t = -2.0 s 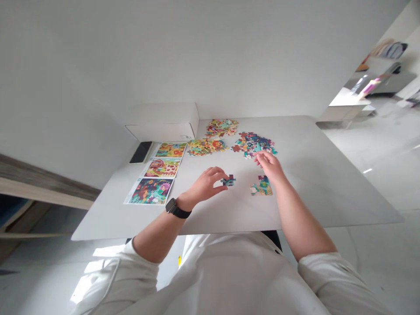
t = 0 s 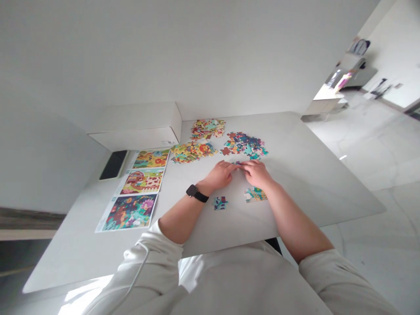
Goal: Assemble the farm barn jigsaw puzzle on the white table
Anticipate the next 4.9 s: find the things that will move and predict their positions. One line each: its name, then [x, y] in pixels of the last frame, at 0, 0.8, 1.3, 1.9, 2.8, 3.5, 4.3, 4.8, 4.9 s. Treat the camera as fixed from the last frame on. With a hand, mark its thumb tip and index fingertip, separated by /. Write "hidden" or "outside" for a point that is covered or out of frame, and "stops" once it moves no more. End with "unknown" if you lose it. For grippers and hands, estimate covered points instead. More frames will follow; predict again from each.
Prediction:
white, teal and purple puzzle piece: [238, 164] [222, 180] [228, 178] [234, 173] [239, 189] [246, 199] [245, 198] [242, 197] [242, 197]
left hand: [229, 175]/[241, 168] [224, 186]/[226, 178] [229, 179]/[227, 176] [228, 170]/[225, 167] [237, 193]/[243, 184] [241, 205]/[243, 197] [243, 203]/[250, 200] [221, 206]/[224, 199] [221, 204]/[224, 198]
right hand: [245, 171]/[236, 167] [235, 180]/[231, 177] [232, 177]/[232, 178] [238, 169]/[238, 173] [247, 158]/[244, 168] [249, 157]/[244, 165] [257, 193]/[253, 186] [253, 201]/[246, 191] [251, 201]/[244, 192]

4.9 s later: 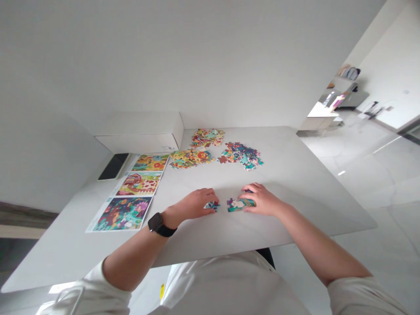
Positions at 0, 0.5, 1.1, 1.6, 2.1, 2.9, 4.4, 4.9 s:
left hand: [214, 211]/[218, 205] [215, 200]/[218, 196] [208, 177]/[209, 177] [209, 179]/[210, 178] [211, 180]/[210, 179] [214, 176]/[212, 176] [226, 169]/[230, 165] [226, 169]/[230, 165]
right hand: [245, 210]/[238, 200] [244, 205]/[240, 195] [251, 161]/[251, 161] [240, 150]/[243, 147] [251, 144]/[252, 143] [250, 159]/[248, 156] [248, 157]/[250, 153] [247, 156]/[248, 153]

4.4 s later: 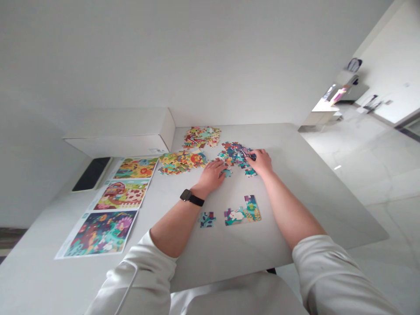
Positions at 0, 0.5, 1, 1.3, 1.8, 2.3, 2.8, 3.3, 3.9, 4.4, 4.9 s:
dark blue leaf-pattern puzzle piece: [207, 220] [207, 220] [207, 220] [207, 220] [207, 220] [207, 220] [207, 220] [203, 222] [197, 225] [191, 227] hidden
pink flower puzzle piece: hidden [246, 152] [252, 153] [255, 151] hidden hidden hidden hidden [265, 156] stops
left hand: [223, 174]/[228, 168] [223, 173]/[228, 168] [223, 173]/[227, 168] [223, 173]/[226, 168] [223, 173]/[227, 168] [223, 174]/[227, 168] [241, 199]/[250, 189] [238, 227]/[249, 212] [218, 255]/[227, 230] [209, 262]/[219, 236] [196, 246]/[208, 227]
right hand: [248, 158]/[249, 154] [246, 158]/[248, 154] [252, 156]/[253, 155] [258, 152]/[258, 151] [250, 158]/[247, 154] [259, 160]/[257, 157] [255, 165]/[253, 157] unknown

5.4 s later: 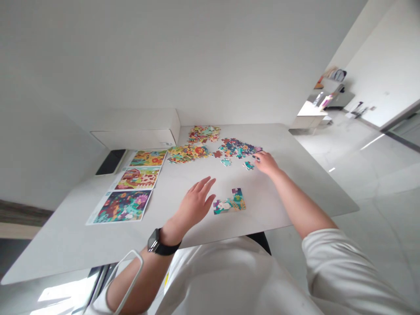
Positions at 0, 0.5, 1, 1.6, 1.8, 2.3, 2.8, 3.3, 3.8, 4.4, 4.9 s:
navy blue puzzle piece: hidden hidden hidden hidden hidden [240, 162] [218, 164] [214, 162] [221, 166] [221, 170] [221, 174]
teal green puzzle piece: [249, 165] [249, 165] [249, 165] [249, 165] [249, 165] [249, 165] [239, 164] [241, 160] [241, 151] stops
dark multicolored puzzle piece: hidden [257, 157] [257, 158] [255, 161] [256, 161] [265, 162] stops
left hand: [212, 195]/[216, 180] [228, 161]/[230, 156] [240, 162]/[241, 162] [233, 173]/[236, 172] [231, 175]/[236, 172] [236, 171]/[236, 160] [218, 170]/[217, 162] [211, 167]/[214, 159] [218, 170]/[220, 161] [218, 175]/[219, 169] [218, 178]/[222, 174]
right hand: [255, 161]/[253, 156] [257, 158]/[254, 158] [259, 158]/[258, 157] [254, 165]/[253, 158] [255, 164]/[253, 156] [244, 158]/[242, 154] [238, 168]/[236, 164] [242, 164]/[238, 160] [227, 171]/[223, 161] [228, 169]/[226, 164] [226, 170]/[222, 164]

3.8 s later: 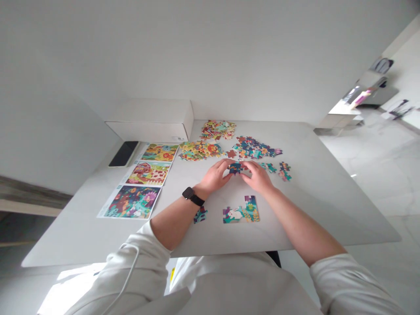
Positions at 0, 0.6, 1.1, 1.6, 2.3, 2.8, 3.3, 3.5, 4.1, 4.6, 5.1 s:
navy blue puzzle piece: [235, 168] [234, 173] [234, 177] [235, 177] [236, 175] [236, 175] [233, 173] [234, 174] [234, 173] [234, 172] [231, 172]
pink flower puzzle piece: [278, 151] [278, 151] [278, 151] [278, 151] [277, 151] [287, 143] [247, 165] [248, 164] [251, 169] [249, 175] [248, 179]
left hand: [231, 173]/[236, 163] [231, 178]/[233, 171] [230, 181]/[235, 176] [231, 180]/[236, 178] [229, 176]/[234, 176] [231, 176]/[235, 175] [228, 176]/[233, 175] [228, 175]/[234, 173] [232, 178]/[236, 176] [230, 178]/[234, 177] [230, 175]/[230, 177]
right hand: [242, 174]/[238, 163] [243, 172]/[241, 165] [240, 172]/[236, 165] [250, 166]/[247, 161] [280, 154]/[277, 149] [283, 143]/[290, 143] [249, 170]/[249, 161] [251, 169]/[249, 161] [252, 168]/[248, 164] [249, 176]/[245, 170] [247, 183]/[243, 179]

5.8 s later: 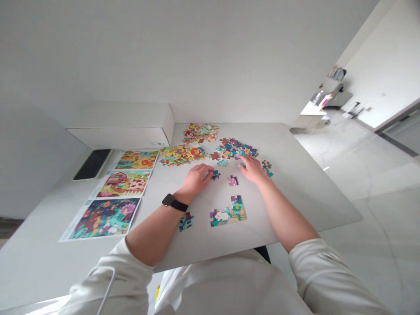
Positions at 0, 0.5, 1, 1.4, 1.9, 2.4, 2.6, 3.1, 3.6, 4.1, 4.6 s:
teal and magenta puzzle piece: hidden hidden hidden hidden [239, 154] [230, 144] [214, 160] [207, 192] [206, 189] [206, 205] [204, 221]
left hand: [212, 173]/[214, 172] [210, 174]/[214, 171] [210, 174]/[214, 172] [209, 174]/[213, 172] [209, 173]/[212, 171] [177, 153]/[176, 150] [174, 167]/[175, 165] [204, 191]/[199, 193] [202, 188]/[199, 190] [204, 213]/[208, 203] [201, 228]/[209, 223]
right hand: [240, 165]/[237, 158] [245, 165]/[245, 160] [245, 164]/[246, 160] [246, 154]/[244, 150] [236, 159]/[239, 153] [229, 148]/[231, 143] [213, 162]/[216, 151] [208, 185]/[208, 180] [210, 186]/[211, 183] [208, 200]/[210, 195] [210, 190]/[212, 190]

